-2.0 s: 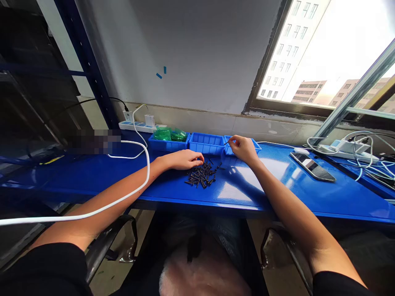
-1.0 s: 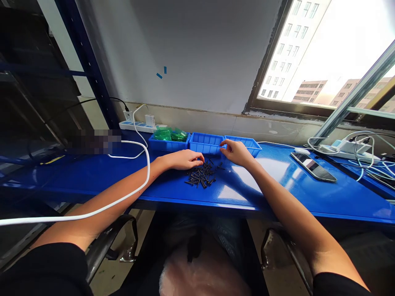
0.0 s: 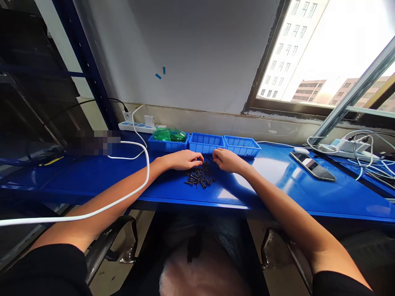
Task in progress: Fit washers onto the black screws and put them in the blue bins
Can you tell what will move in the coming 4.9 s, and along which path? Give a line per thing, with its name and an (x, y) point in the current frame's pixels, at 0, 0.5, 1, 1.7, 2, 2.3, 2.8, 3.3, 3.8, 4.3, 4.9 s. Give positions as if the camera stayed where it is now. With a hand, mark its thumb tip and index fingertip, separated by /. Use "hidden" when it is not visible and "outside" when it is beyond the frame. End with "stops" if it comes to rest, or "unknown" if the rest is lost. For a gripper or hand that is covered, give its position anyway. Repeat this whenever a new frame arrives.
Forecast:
right hand: (216, 160)/(214, 162) (210, 157)/(205, 158) (205, 159)/(201, 158) (205, 165)/(203, 161) (205, 166)/(205, 165) (207, 163)/(206, 164) (205, 164)/(205, 165) (204, 165)/(205, 166) (204, 166)/(205, 166) (204, 162)/(206, 163) (206, 161)/(206, 163)

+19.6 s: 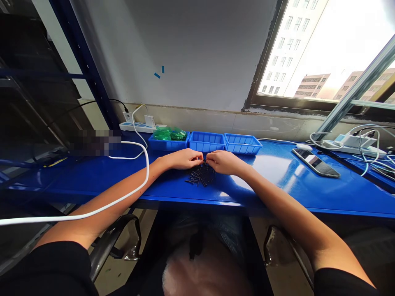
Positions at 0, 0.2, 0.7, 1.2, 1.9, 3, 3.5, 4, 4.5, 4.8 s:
black screw: (204, 160) (204, 159) (204, 159) (205, 158) (181, 135) hidden hidden hidden hidden hidden
left hand: (202, 163)/(199, 166) (202, 162)/(199, 166) (202, 163)/(199, 166) (202, 163)/(198, 166) (181, 134)/(177, 139) (187, 141)/(186, 143) (191, 142)/(190, 140) (193, 153)/(193, 141) stops
right hand: (207, 161)/(209, 167) (206, 162)/(209, 166) (207, 161)/(207, 163) (206, 159)/(208, 164) (204, 163)/(204, 157) (205, 164)/(203, 161) (206, 164)/(203, 161) (206, 165)/(204, 161) (204, 164)/(202, 156) (203, 164)/(201, 162)

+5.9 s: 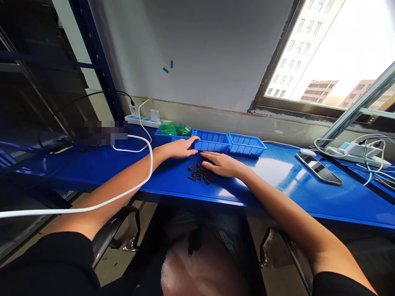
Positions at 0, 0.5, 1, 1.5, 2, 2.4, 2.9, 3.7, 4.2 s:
right hand: (200, 164)/(198, 155) (199, 168)/(199, 170) (201, 164)/(208, 169) (209, 163)/(206, 166) (211, 163)/(205, 164) (213, 164)/(207, 166) (214, 162)/(208, 164) (216, 157)/(211, 160) (214, 159)/(210, 161)

